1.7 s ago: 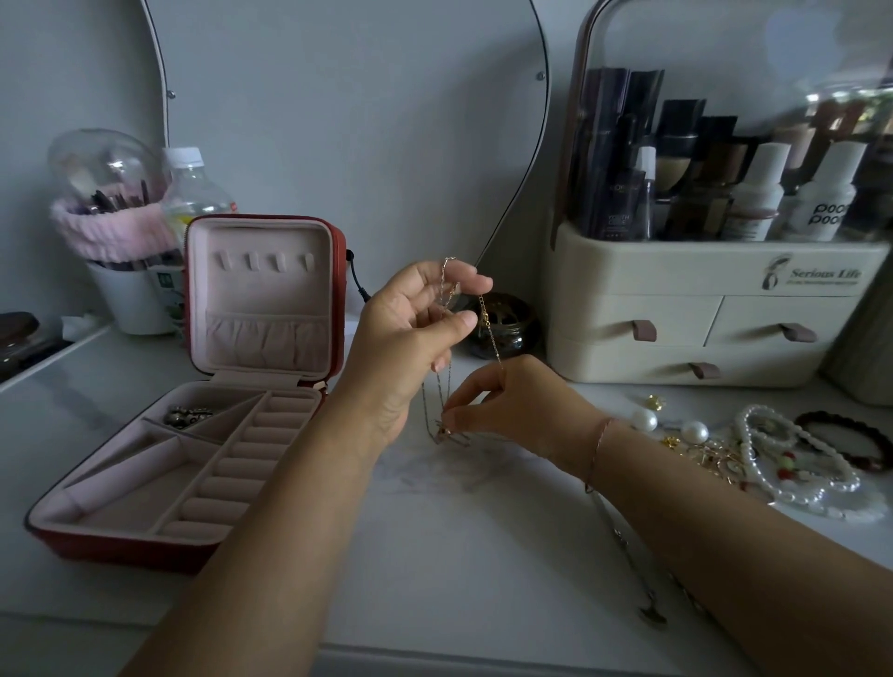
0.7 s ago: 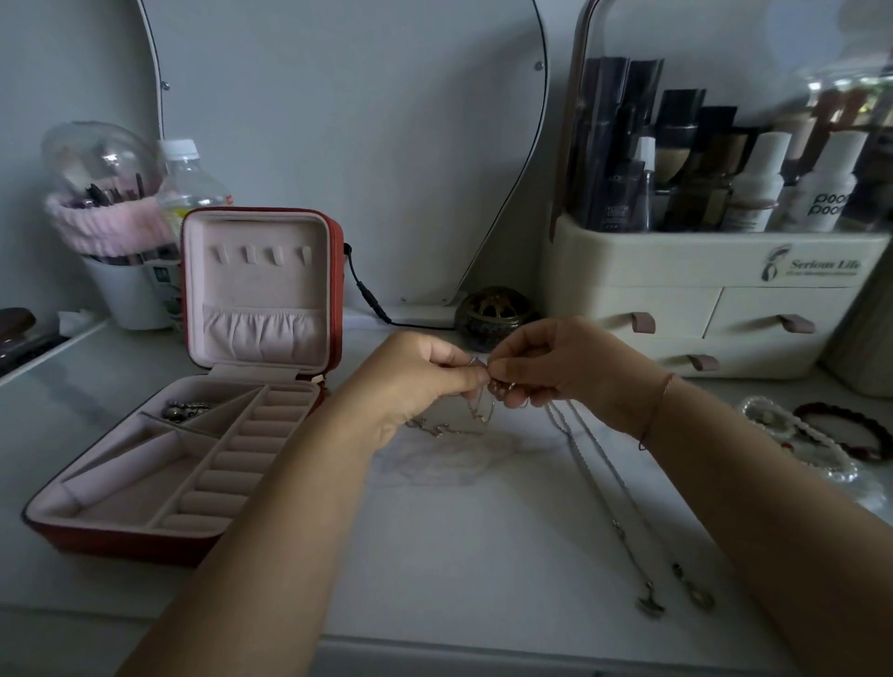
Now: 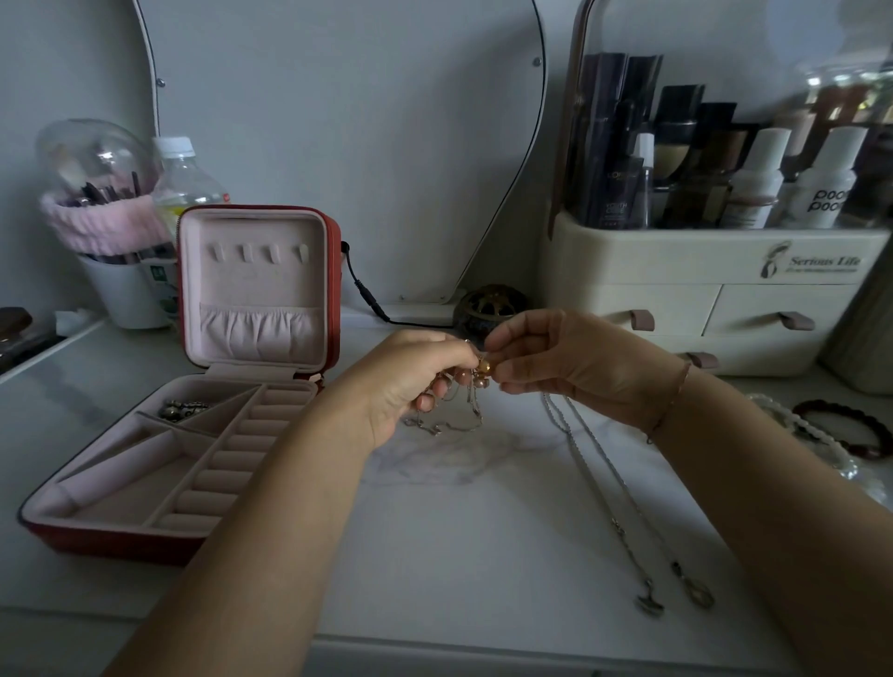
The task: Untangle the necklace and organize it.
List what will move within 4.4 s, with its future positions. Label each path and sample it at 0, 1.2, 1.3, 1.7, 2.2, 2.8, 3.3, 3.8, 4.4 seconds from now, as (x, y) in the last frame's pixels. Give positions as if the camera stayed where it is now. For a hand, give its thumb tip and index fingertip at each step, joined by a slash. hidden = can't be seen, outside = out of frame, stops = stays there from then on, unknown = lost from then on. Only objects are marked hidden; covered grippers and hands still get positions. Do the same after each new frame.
left hand: (473, 363)/(480, 365) (481, 350)/(472, 360) (483, 350)/(476, 360) (480, 343)/(478, 351) (472, 342)/(481, 352) (487, 361)/(486, 363) (477, 354)/(483, 361) (477, 355)/(482, 366) (477, 345)/(484, 354)
right hand: (501, 375)/(485, 350) (474, 371)/(478, 373) (475, 367)/(477, 371) (477, 387)/(484, 384) (487, 361)/(484, 361) (499, 358)/(489, 346) (499, 362)/(489, 352) (498, 375)/(498, 372) (495, 391)/(485, 369)

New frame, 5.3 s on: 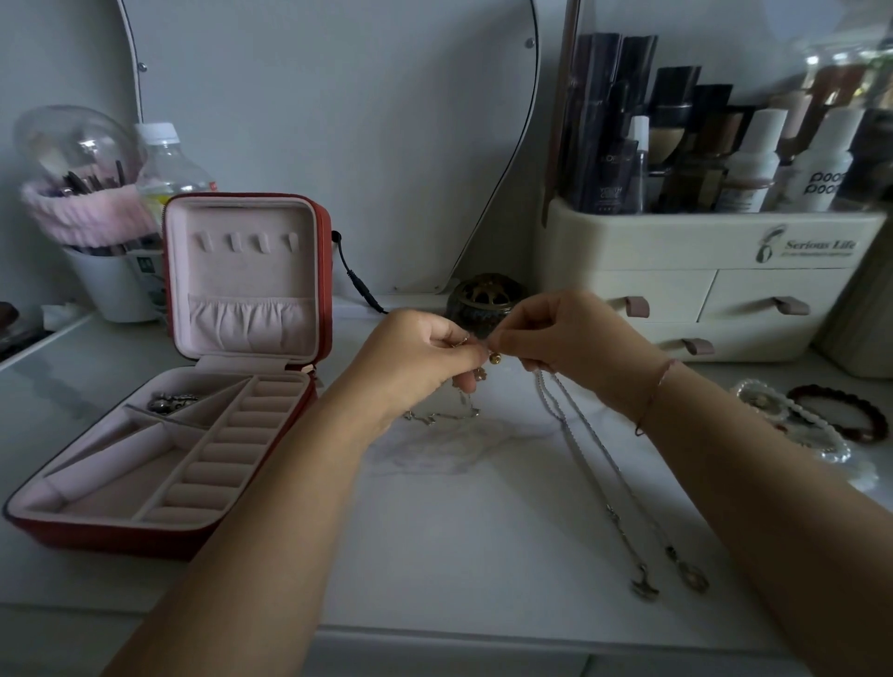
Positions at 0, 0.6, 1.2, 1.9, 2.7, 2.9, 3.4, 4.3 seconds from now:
tangled gold and silver chain necklaces: (476, 377) (478, 375) (474, 385) (465, 383) (449, 370) (449, 357) (458, 340) (454, 307)
left hand: (485, 344)/(488, 353) (479, 344)/(481, 350) (476, 367)/(484, 358) (473, 362)/(486, 352) (441, 291)/(453, 275) (427, 274)/(441, 269) (375, 260)/(399, 278) (421, 188)/(439, 226)
right hand: (487, 334)/(492, 348) (490, 362)/(499, 373) (490, 340)/(491, 351) (498, 347)/(520, 357) (510, 292)/(507, 309) (539, 243)/(546, 269) (593, 196)/(584, 213) (527, 170)/(525, 209)

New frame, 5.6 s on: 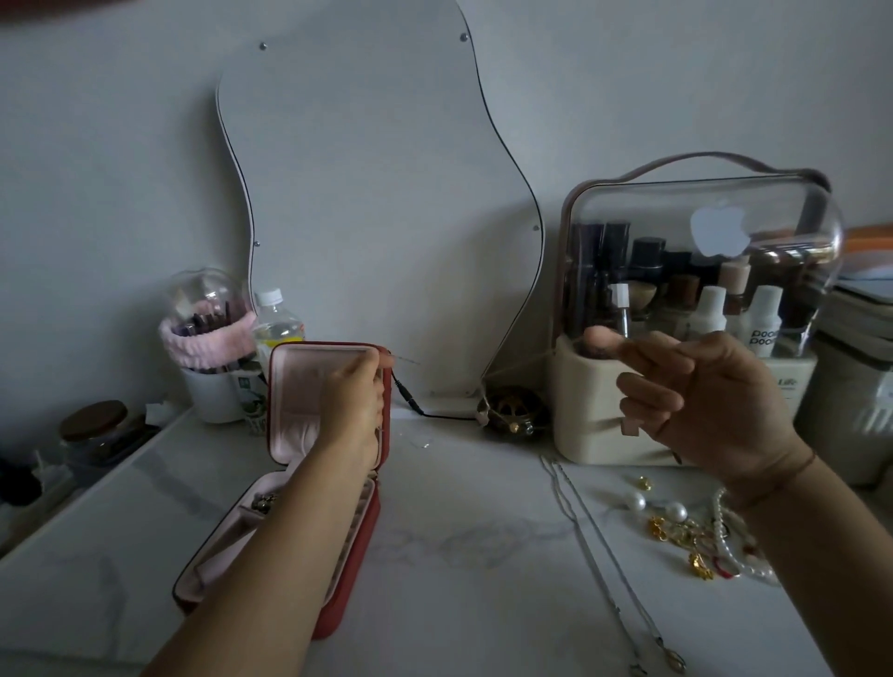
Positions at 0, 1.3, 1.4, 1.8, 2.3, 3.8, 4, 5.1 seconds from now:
tangled gold and silver chain necklaces: (481, 405) (523, 487) (520, 499) (519, 498) (521, 497) (490, 509) stops
left hand: (374, 356)/(394, 364) (424, 454)/(439, 464) (437, 470)/(447, 478) (527, 517)/(526, 499) (505, 487)/(516, 495) (474, 441)/(481, 454) (471, 442)/(480, 453) (479, 441)/(489, 453)
right hand: (659, 341)/(672, 358) (551, 360)/(513, 342) (547, 366)/(505, 345) (539, 368)/(496, 354) (564, 372)/(520, 353) (496, 474)/(497, 481) (504, 466)/(506, 478) (490, 461)/(491, 468)

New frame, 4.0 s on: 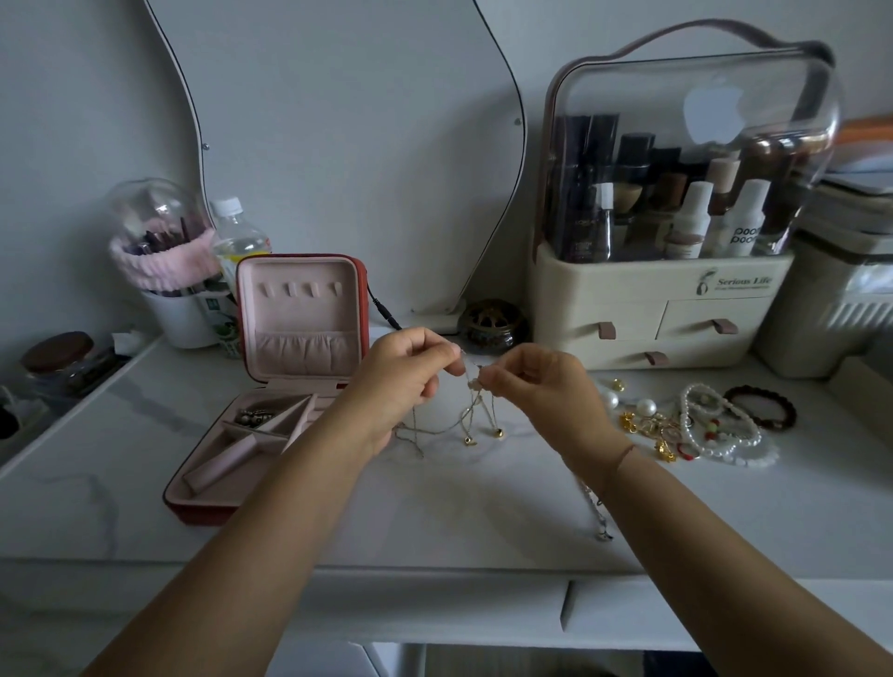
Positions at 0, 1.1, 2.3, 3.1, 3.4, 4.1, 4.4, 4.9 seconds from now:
tangled gold and silver chain necklaces: (472, 408) (472, 408) (469, 402) (464, 330) (480, 325) (468, 353) (481, 355) (483, 349)
left hand: (450, 347)/(460, 357) (459, 345)/(469, 355) (450, 384)/(448, 386) (414, 398)/(411, 399) (411, 363)/(417, 363) (385, 324)/(386, 346) (394, 348)/(414, 355) (367, 341)/(377, 349)
right hand: (484, 369)/(487, 380) (471, 364)/(471, 370) (504, 290)/(496, 304) (525, 203)/(516, 220) (517, 236)/(506, 247) (531, 282)/(524, 288) (536, 257)/(541, 275) (554, 278)/(556, 297)

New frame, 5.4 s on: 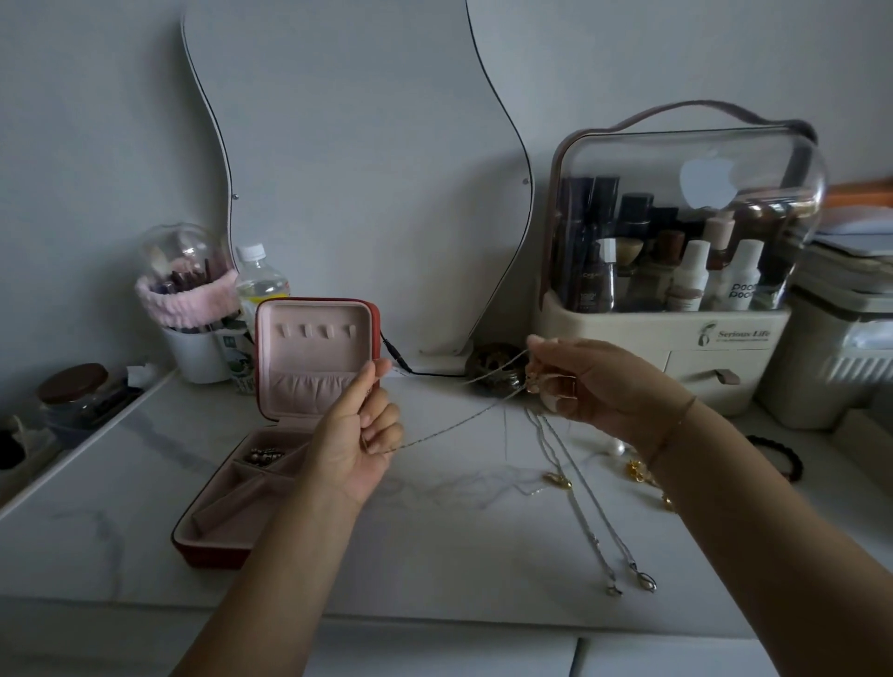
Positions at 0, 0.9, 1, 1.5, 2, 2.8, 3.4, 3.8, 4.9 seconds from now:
tangled gold and silver chain necklaces: (500, 405) (482, 434) (481, 437) (470, 443) (477, 453) (480, 449) (481, 443) (475, 445) (470, 471)
left hand: (372, 364)/(388, 366) (452, 396)/(459, 397) (472, 403)/(472, 384) (452, 395)/(470, 396) (447, 397)/(468, 426) (461, 393)/(468, 394) (482, 407)/(484, 409) (476, 400)/(466, 409) (455, 383)/(477, 373)
right hand: (526, 344)/(525, 363) (453, 346)/(465, 366) (448, 349)/(458, 369) (475, 371)/(470, 397) (480, 401)/(479, 407) (492, 393)/(490, 397) (494, 366)/(492, 376) (504, 372)/(503, 383) (460, 435)/(455, 418)

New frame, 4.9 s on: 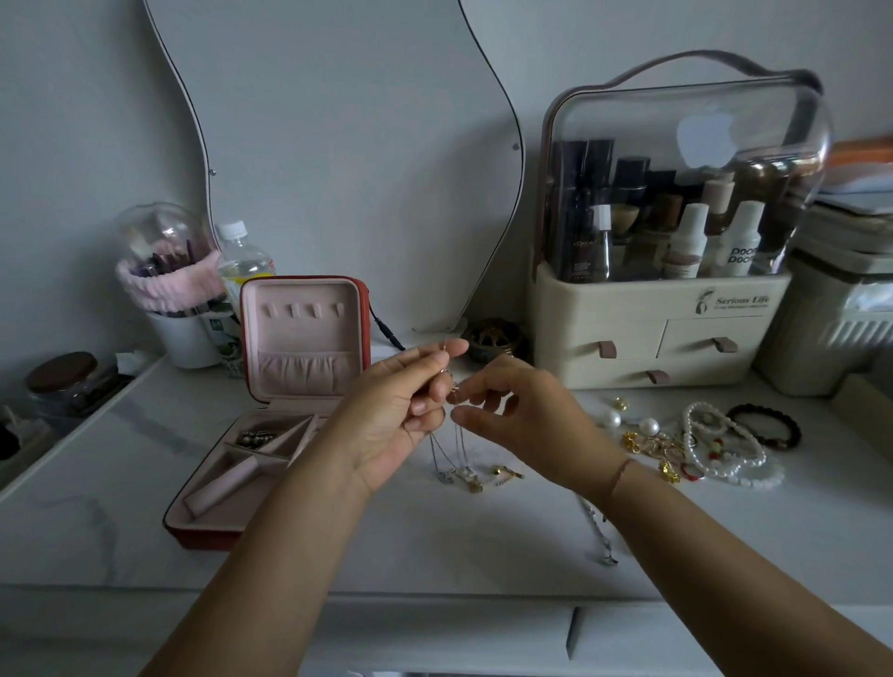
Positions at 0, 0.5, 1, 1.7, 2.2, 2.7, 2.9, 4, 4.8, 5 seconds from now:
tangled gold and silver chain necklaces: (462, 447) (448, 433) (444, 422) (465, 394) (470, 381) (463, 398) (455, 387) (473, 368) (454, 388) (457, 381)
left hand: (445, 358)/(468, 348) (437, 327)/(455, 310) (429, 317)/(446, 301) (400, 387)/(415, 388) (399, 374)/(405, 378) (456, 237)/(464, 244) (457, 178)/(469, 186) (459, 151)/(472, 155) (435, 161)/(447, 167) (434, 162)/(445, 168)
right hand: (452, 411)/(446, 394) (456, 452)/(454, 456) (455, 441)/(451, 449) (472, 208)/(453, 240) (530, 143)/(505, 170) (483, 324)/(465, 349) (476, 384)/(458, 401) (464, 383)/(466, 380) (458, 397)/(449, 395) (460, 399)/(453, 392)

